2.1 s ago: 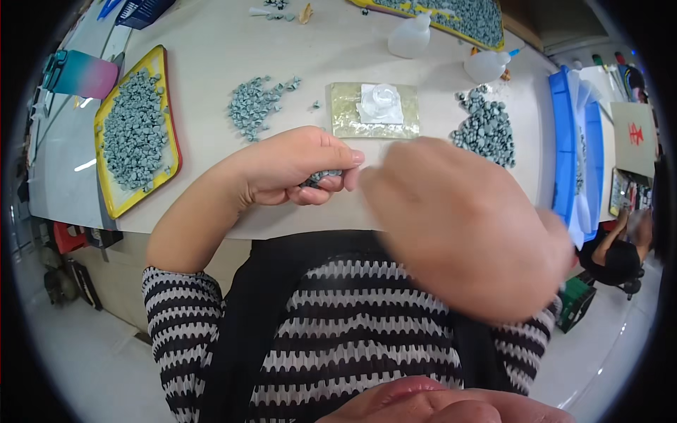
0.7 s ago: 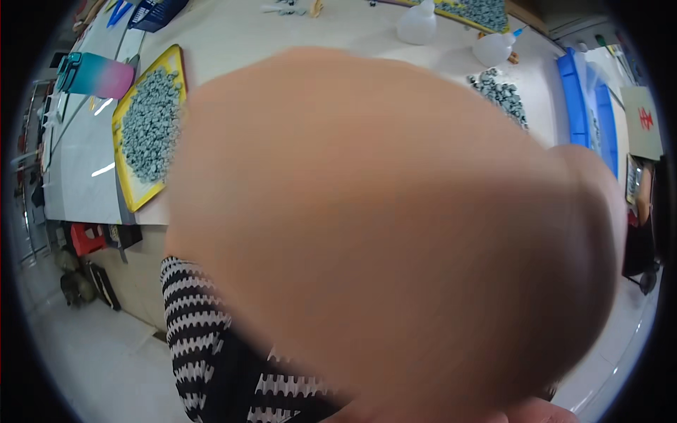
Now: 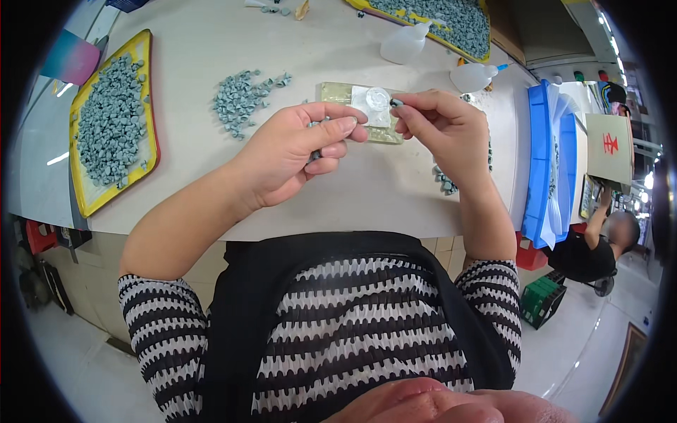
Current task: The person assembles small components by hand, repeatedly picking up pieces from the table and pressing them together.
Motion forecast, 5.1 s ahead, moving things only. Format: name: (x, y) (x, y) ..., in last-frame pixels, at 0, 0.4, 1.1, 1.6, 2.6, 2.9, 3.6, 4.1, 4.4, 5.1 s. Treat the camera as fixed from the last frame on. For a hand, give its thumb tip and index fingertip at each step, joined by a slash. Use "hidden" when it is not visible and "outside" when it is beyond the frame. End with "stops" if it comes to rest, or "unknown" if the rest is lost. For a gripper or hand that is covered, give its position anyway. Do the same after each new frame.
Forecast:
handful of small grey-green parts: (315, 154) (352, 133) (321, 143) (314, 147) (304, 147) (302, 144) (296, 138) (292, 134) (291, 136) (304, 161)
small grey-green cap piece: (396, 103) (395, 99) (383, 105) (362, 106) (351, 113) (348, 117) (335, 133) (331, 135) (327, 136) (328, 159)
small grey-green stem piece: hidden hidden (351, 118) (337, 125) (324, 123) (322, 120) (319, 125) (318, 129) (315, 130) hidden
left hand: (351, 117)/(363, 122) (375, 106)/(380, 114) (347, 115)/(352, 118) (331, 124)/(333, 132) (319, 115)/(323, 134) (316, 115)/(319, 133) (317, 115)/(317, 135) (310, 123)/(308, 142) (311, 126)/(307, 143) (324, 138)/(338, 139)
right hand: (404, 111)/(396, 96) (413, 102)/(411, 91) (394, 109)/(392, 100) (372, 113)/(365, 101) (349, 109)/(344, 112) (346, 113)/(342, 117) (336, 132)/(331, 121) (327, 135)/(326, 127) (331, 135)/(326, 126) (400, 105)/(397, 94)

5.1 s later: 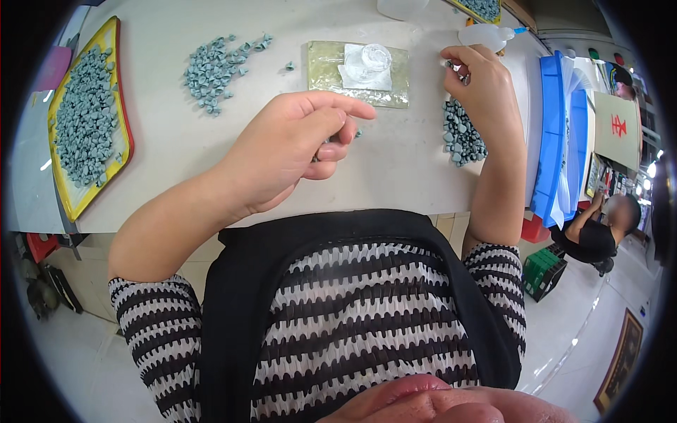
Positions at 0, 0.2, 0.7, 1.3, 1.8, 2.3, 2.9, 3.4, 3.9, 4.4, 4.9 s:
handful of small grey-green parts: (318, 157) (311, 110) (315, 105) (298, 106) (294, 108) (308, 132) (284, 115) (302, 121) (303, 116) (304, 110) (294, 140)
small grey-green cap piece: (449, 63) (438, 61) (400, 56) (375, 61) (382, 73) (355, 100) (336, 103) (344, 124) (391, 141) (391, 141) (398, 189)
left hand: (351, 120)/(371, 120) (352, 105)/(363, 117) (347, 94)/(362, 106) (335, 100)/(349, 100) (336, 89)/(349, 98) (334, 89)/(338, 114) (322, 97)/(323, 121) (340, 115)/(327, 133) (317, 90)/(343, 103) (323, 90)/(343, 100) (323, 86)/(344, 91)
right hand: (452, 69)/(449, 52) (440, 69)/(440, 53) (411, 68)/(415, 56) (397, 79)/(391, 68) (390, 86)/(391, 78) (370, 112)/(371, 104) (353, 125)/(353, 110) (428, 89)/(417, 69) (453, 75)/(450, 60) (427, 161)/(417, 155) (411, 186)/(395, 183)

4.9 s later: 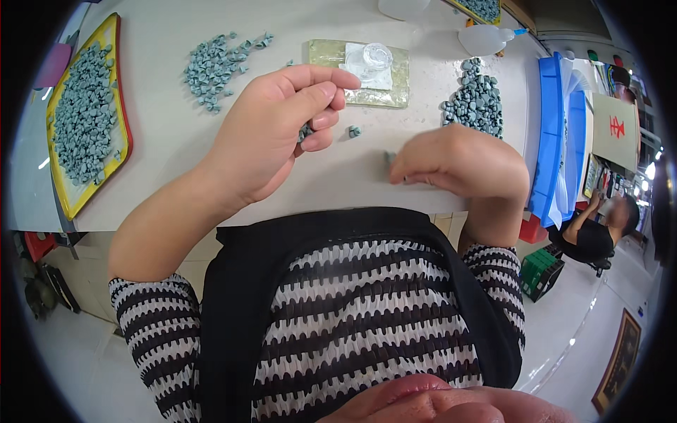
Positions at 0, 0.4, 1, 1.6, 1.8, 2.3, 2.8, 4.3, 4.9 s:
handful of small grey-green parts: (306, 131) (325, 118) (308, 107) (315, 114) (317, 124) (309, 119) hidden (288, 96) hidden
small grey-green cap piece: (404, 179) (394, 113) (363, 105) (369, 102) (367, 117) (366, 120) (366, 122) (371, 127) (371, 127)
small grey-green cap piece: hidden hidden hidden hidden hidden hidden hidden (379, 55) (365, 82)
left hand: (335, 81)/(353, 86) (366, 112)/(375, 125) (348, 96)/(359, 116) (348, 113)/(371, 118) (351, 120)/(362, 143) (350, 112)/(356, 127) (347, 113)/(350, 140) (328, 73)/(331, 85) (327, 63)/(317, 118)
right hand: (414, 178)/(399, 175) (397, 122)/(385, 100) (386, 110)/(369, 88) (382, 112)/(371, 96) (376, 122)/(370, 112) (378, 126)/(368, 114) (374, 130)/(366, 114) (394, 68)/(390, 54) (377, 94)/(374, 78)

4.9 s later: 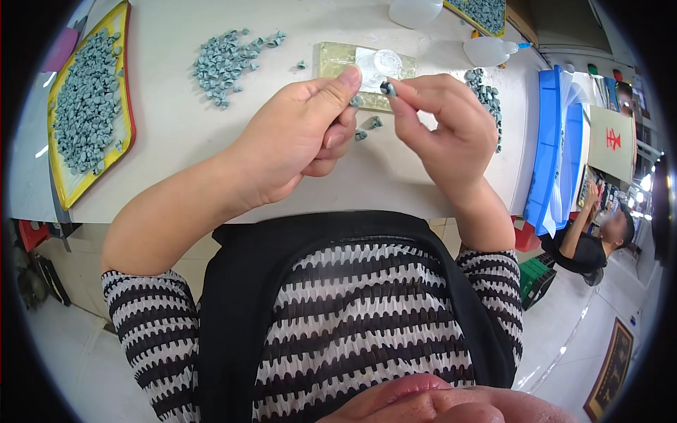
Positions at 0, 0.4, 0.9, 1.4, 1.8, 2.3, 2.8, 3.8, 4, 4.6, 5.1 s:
small grey-green cap piece: (387, 88) (365, 99) (360, 105) (364, 105) (364, 106) (366, 130) (363, 130) (366, 158) (379, 153) (385, 155) (385, 155)
left hand: (354, 67)/(342, 118) (352, 65)/(346, 115) (356, 69)/(349, 117) (352, 71)/(357, 117) (403, 85)/(394, 120) (445, 142)/(430, 169) (444, 144)/(435, 173) (451, 180)/(421, 185) (456, 182)/(429, 179) (452, 167)/(428, 171) (458, 168)/(433, 171)
right hand: (397, 100)/(397, 85) (380, 106)/(377, 93) (370, 117)/(369, 105) (379, 113)/(380, 106) (508, 184)/(508, 183) (601, 323)/(586, 324) (597, 343)/(581, 341) (597, 340)/(583, 338) (596, 341)/(581, 339) stops

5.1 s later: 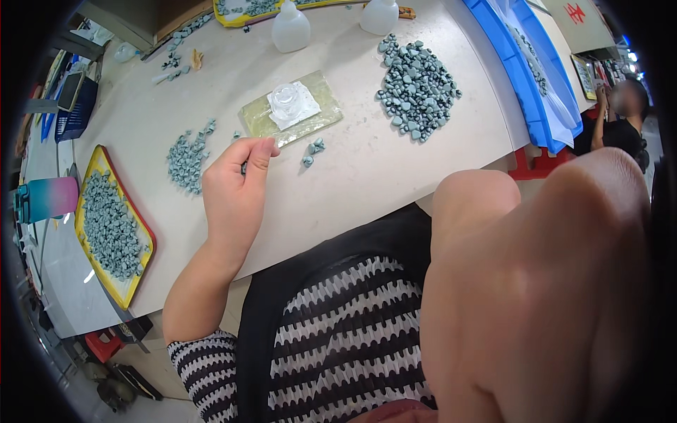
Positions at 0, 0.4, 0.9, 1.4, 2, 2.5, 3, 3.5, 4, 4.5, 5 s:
handful of small grey-green parts: (244, 167) (244, 169) (244, 170) (241, 174) (242, 174) (235, 178) (201, 216) (190, 206) (194, 202) (196, 208) (192, 189)
small grey-green cap piece: hidden hidden hidden hidden hidden hidden hidden hidden (348, 36) (263, 71) (214, 153)
right hand: (617, 345)/(581, 333) (606, 360)/(566, 340) (598, 373)/(562, 351) (577, 398)/(544, 365) (569, 404)/(534, 372) (557, 420)/(526, 384) (276, 7)/(287, 16) (340, 11)/(333, 1) (354, 36)/(350, 27) (286, 68)/(273, 57) (235, 151)/(207, 143)

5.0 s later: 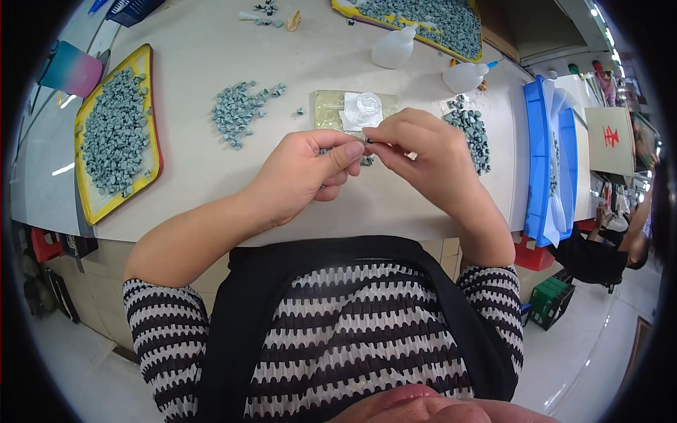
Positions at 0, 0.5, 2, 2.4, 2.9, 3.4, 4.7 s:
handful of small grey-green parts: (324, 152) (318, 151) (307, 158) hidden hidden hidden hidden
small grey-green cap piece: (368, 141) (357, 145) (367, 108) (348, 126) (333, 133) (330, 136) (386, 197)
left hand: (356, 146)/(367, 156) (348, 141)/(361, 155) (327, 119)/(331, 137) (324, 113)/(317, 148) (324, 117)/(315, 152) (316, 118)/(318, 150) (387, 207)/(367, 203)
right hand: (381, 148)/(372, 132) (372, 150)/(359, 135) (375, 119)/(374, 114) (362, 129)/(359, 122) (353, 146)/(343, 130) (340, 146)/(337, 136) (475, 121)/(467, 111)

